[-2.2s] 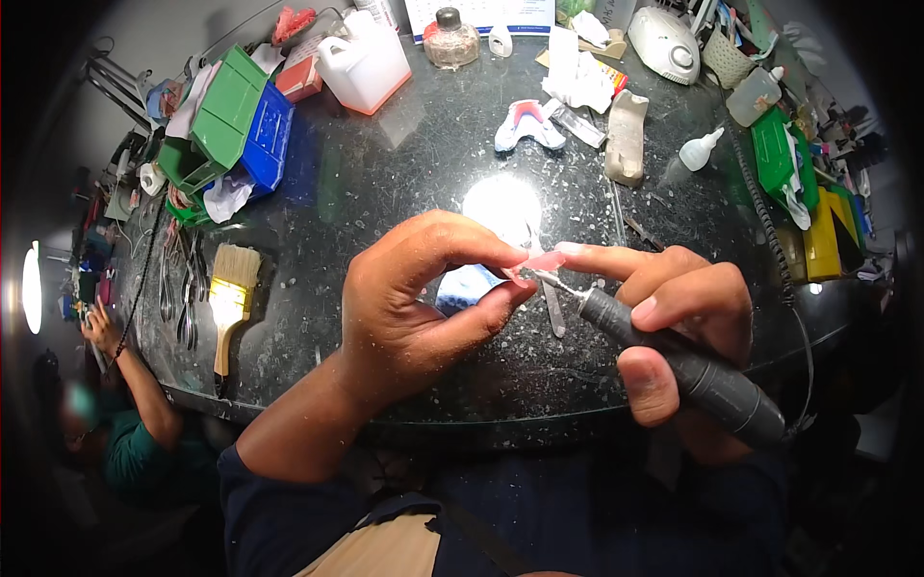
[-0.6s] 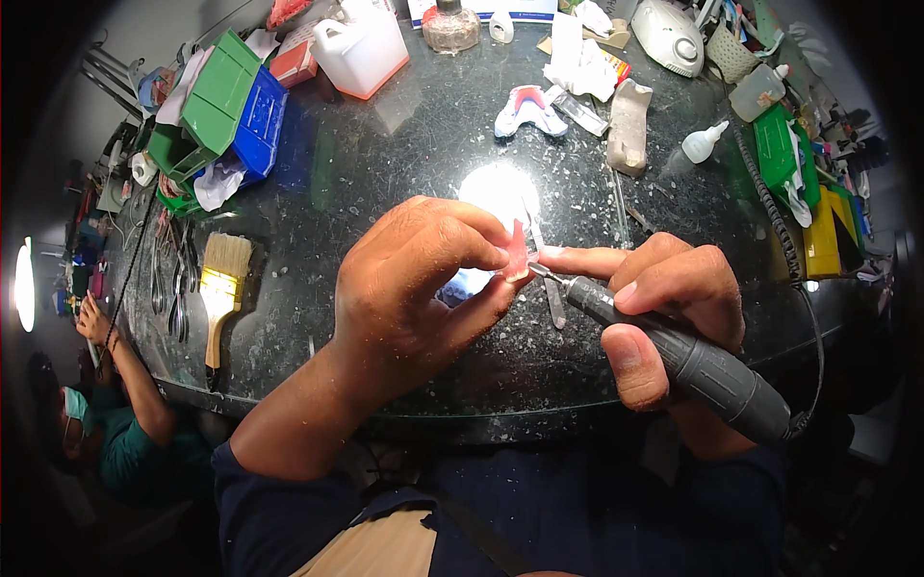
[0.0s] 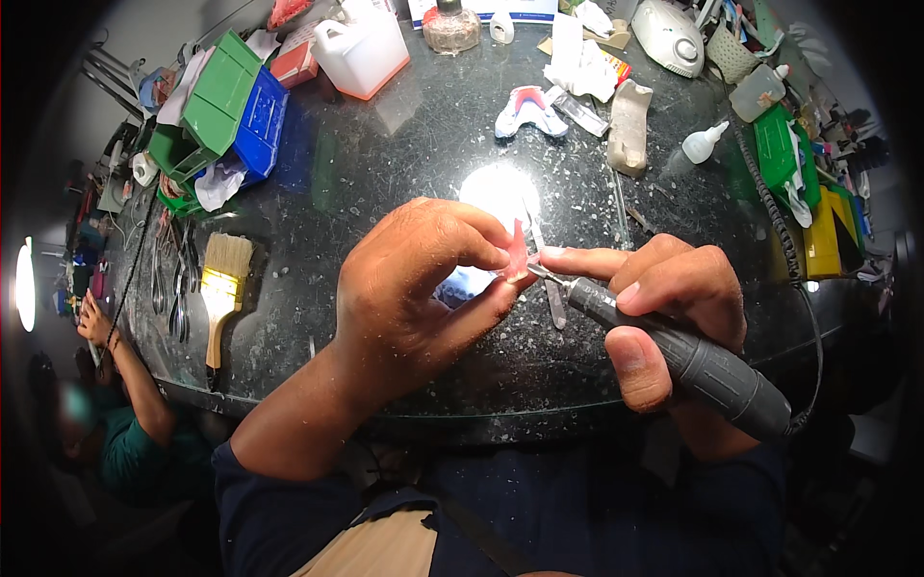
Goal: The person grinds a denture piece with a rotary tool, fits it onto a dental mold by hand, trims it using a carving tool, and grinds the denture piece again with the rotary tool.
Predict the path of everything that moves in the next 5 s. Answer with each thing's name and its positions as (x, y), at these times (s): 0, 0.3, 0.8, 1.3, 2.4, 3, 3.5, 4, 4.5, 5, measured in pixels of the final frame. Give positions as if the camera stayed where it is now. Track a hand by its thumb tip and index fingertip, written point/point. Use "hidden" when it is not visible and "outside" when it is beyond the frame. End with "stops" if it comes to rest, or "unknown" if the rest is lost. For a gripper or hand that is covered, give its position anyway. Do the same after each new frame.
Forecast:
gray rotary handpiece: (679, 358) (679, 356) (682, 355) (680, 315) (741, 203) (745, 233) stops
small pink denture piece: (517, 254) (517, 254) (517, 253) (531, 261) (474, 156) (512, 223) (585, 193) (577, 210) (551, 240) (540, 225)
blue full-palate dental mold: (459, 288) (459, 288) (459, 288) (459, 288) (459, 288) (459, 288) (459, 288) (506, 252) (507, 261) (511, 253)
left hand: (496, 274)/(497, 256) (497, 276)/(497, 258) (496, 273)/(496, 255) (516, 288)/(510, 257) (474, 165)/(478, 134) (510, 229)/(491, 187) (483, 304)/(472, 243) (485, 274)/(491, 217) (500, 282)/(503, 193) (501, 269)/(508, 201)
right hand: (598, 331)/(630, 282) (593, 329)/(624, 283) (611, 337)/(639, 285) (619, 336)/(649, 213) (730, 205)/(748, 195) (566, 246)/(572, 189) (611, 206)/(600, 186) (591, 232)/(581, 191) (573, 265)/(558, 229) (539, 277)/(553, 203)

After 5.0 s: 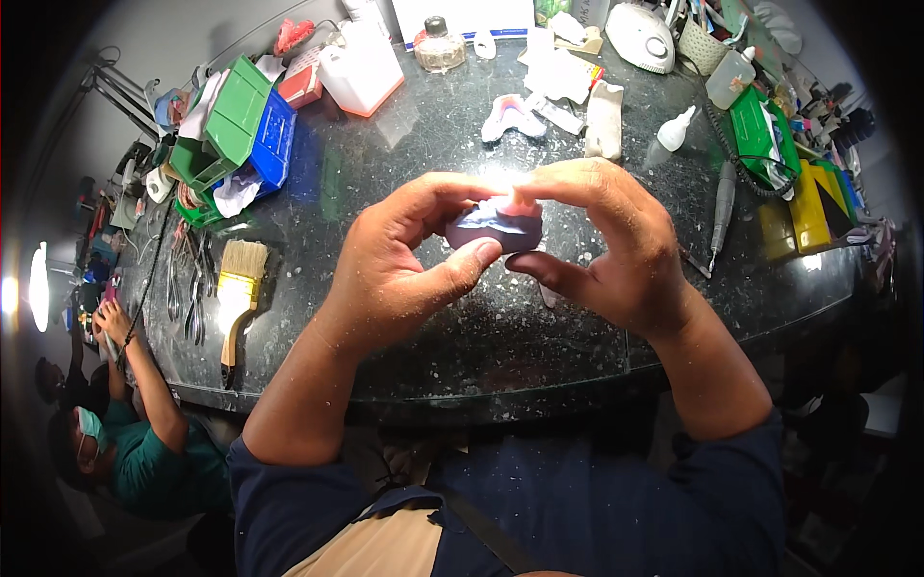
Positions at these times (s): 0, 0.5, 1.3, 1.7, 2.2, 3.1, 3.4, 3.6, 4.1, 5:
small pink denture piece: (517, 205) (511, 214) (512, 222) (506, 210) (513, 224) hidden hidden hidden (520, 212) (513, 234)
blue full-palate dental mold: (494, 229) (498, 237) (499, 245) (488, 239) (480, 246) (480, 255) (477, 247) (479, 248) (503, 231) (510, 247)
left hand: (488, 248)/(491, 190) (503, 273)/(492, 201) (501, 276)/(496, 217) (509, 263)/(487, 202) (511, 271)/(490, 213) (510, 277)/(491, 225) (505, 273)/(490, 220) (505, 272)/(492, 221) (507, 262)/(488, 200) (503, 288)/(492, 225)
right hand: (522, 253)/(524, 182) (532, 258)/(525, 199) (530, 265)/(518, 217) (519, 257)/(518, 196) (520, 269)/(520, 196) (525, 268)/(517, 218) (518, 275)/(511, 220) (520, 270)/(516, 206) (535, 252)/(527, 195) (537, 271)/(529, 230)

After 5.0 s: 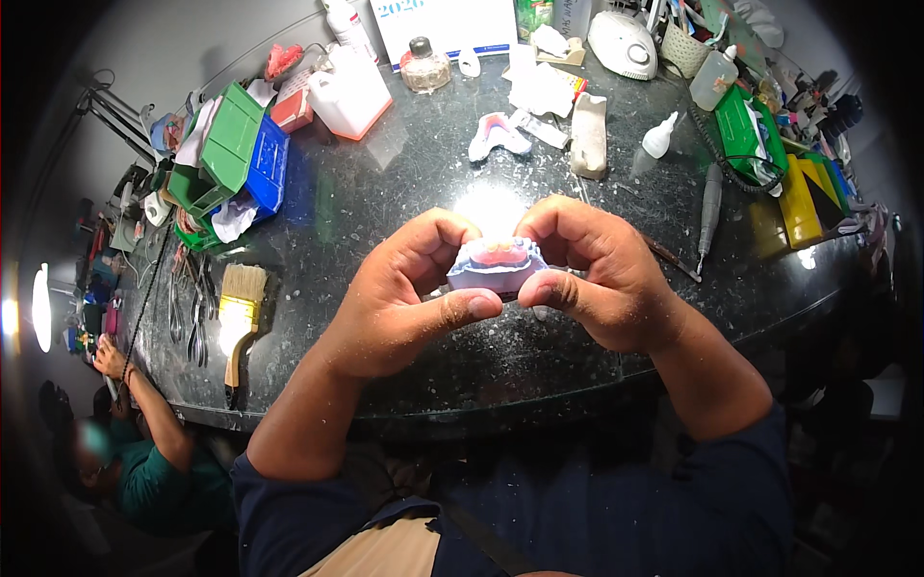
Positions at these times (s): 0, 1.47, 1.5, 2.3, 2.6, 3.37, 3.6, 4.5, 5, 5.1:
small pink denture piece: (500, 254) hidden hidden (487, 274) (501, 225) (488, 260) (488, 261) (490, 262) (489, 260) (492, 251)
blue full-palate dental mold: (497, 267) (505, 257) (504, 259) (494, 279) (485, 243) (508, 277) (506, 277) (507, 280) (507, 278) (509, 269)
left hand: (492, 306)/(480, 246) (502, 282)/(474, 196) (498, 276)/(479, 205) (487, 273)/(473, 253) (477, 246)/(442, 217) (491, 260)/(505, 277) (490, 258)/(504, 278) (490, 264)/(504, 281) (490, 263)/(502, 279) (488, 260)/(502, 269)
right hand: (523, 289)/(515, 249) (515, 248)/(498, 225) (516, 249)/(500, 225) (511, 271)/(496, 257) (503, 248)/(483, 246) (504, 270)/(500, 261) (503, 271)/(501, 260) (505, 275)/(502, 262) (506, 271)/(504, 259) (506, 264)/(503, 251)

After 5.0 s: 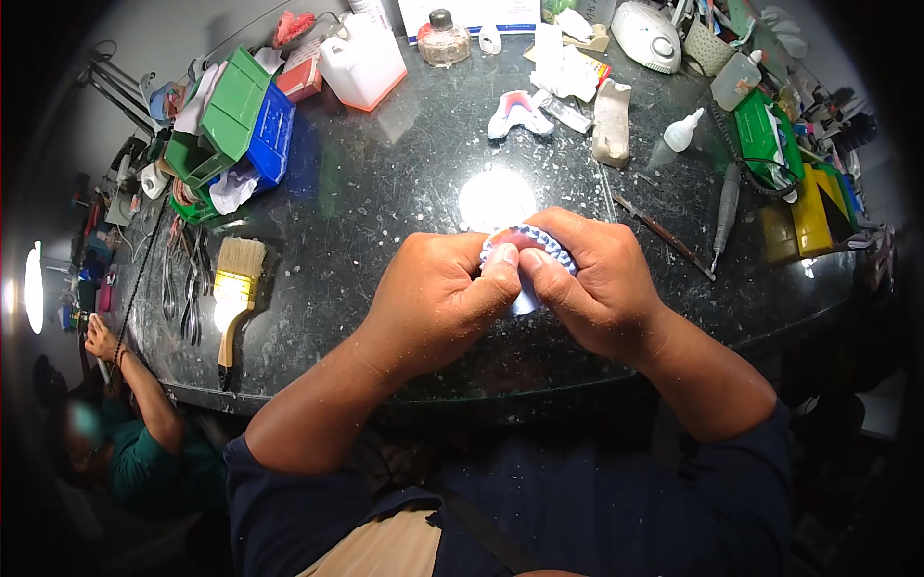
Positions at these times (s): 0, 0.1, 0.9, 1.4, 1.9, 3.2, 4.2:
small pink denture piece: (508, 242) (511, 233) (519, 227) (530, 225) (525, 226) (510, 229) (513, 236)
blue full-palate dental mold: (525, 263) (529, 253) (518, 221) (512, 217) (504, 226) (519, 247) (530, 249)
left hand: (510, 245)/(518, 262) (509, 242)/(519, 252) (494, 238)/(507, 197) (492, 238)/(499, 182) (496, 241)/(490, 192) (499, 245)/(502, 206) (504, 252)/(511, 210)
right hand: (527, 255)/(524, 242) (528, 248)/(523, 234) (542, 231)/(525, 181) (544, 235)/(525, 175) (537, 241)/(524, 188) (528, 253)/(539, 212) (526, 279)/(561, 197)

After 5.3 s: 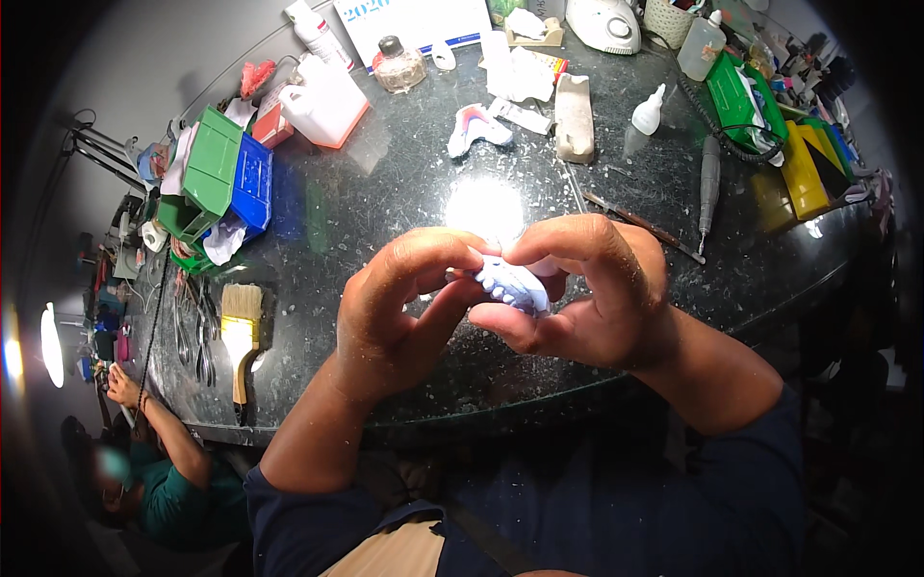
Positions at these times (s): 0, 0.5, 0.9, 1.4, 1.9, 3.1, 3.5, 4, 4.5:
small pink denture piece: hidden hidden hidden hidden (456, 236) (492, 221) hidden hidden hidden
blue full-palate dental mold: (511, 286) (515, 286) (514, 286) (509, 279) (473, 256) (480, 230) (490, 215) (506, 243) (521, 248)
pale pink cloth: (179, 159) (179, 159) (179, 159) (179, 159) (179, 159) (179, 159) (179, 159) (179, 159) (201, 167)
right hand: (479, 322)/(516, 243) (484, 315)/(525, 239) (483, 319)/(518, 246) (480, 311)/(511, 230) (484, 284)/(494, 237) (512, 239)/(502, 218) (514, 207)/(511, 191) (242, 208)/(243, 180) (204, 168)/(195, 145)

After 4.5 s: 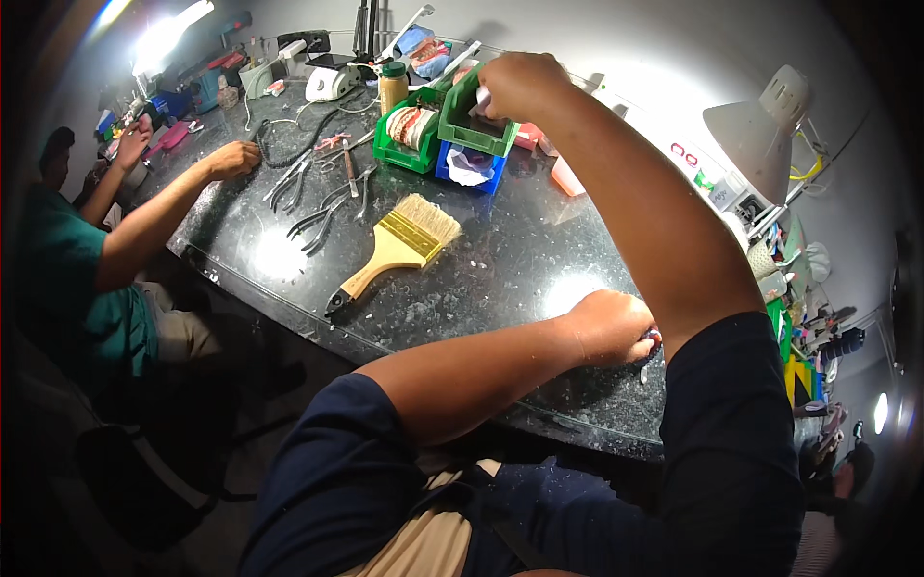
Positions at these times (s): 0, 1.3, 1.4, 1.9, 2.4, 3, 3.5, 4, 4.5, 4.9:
small pink denture piece: hidden (625, 318) (628, 313) (640, 286) (640, 299) (650, 303) (643, 313) (610, 257) (594, 250) (609, 254)
blue full-palate dental mold: (651, 339) (627, 336) (635, 326) (642, 302) (648, 296) (653, 295) (645, 303) (606, 262) (591, 258) (606, 257)
horseshoe dental mold with pink denture: (654, 258) (654, 258) (654, 258) (654, 258) (654, 258) (654, 258) (654, 258) (654, 258) (644, 253) (658, 300)
pale pink cloth: (482, 100) (479, 69) stops
left hand: (643, 342)/(639, 329) (634, 324)/(626, 310) (636, 313)/(627, 298) (638, 291)/(635, 280) (643, 297)/(650, 267) (642, 303)/(657, 270) (643, 311)/(644, 285) (610, 261)/(608, 254) (592, 241)/(582, 224) (653, 277)/(649, 281)
right hand: (485, 103)/(490, 81) (534, 182)/(535, 143) (600, 226)/(603, 189) (664, 305)/(663, 289) (660, 317)/(657, 296) (662, 319)/(672, 282) (658, 323)/(660, 291) (684, 284)/(682, 278) (651, 259)/(657, 246) (662, 301)/(667, 278)

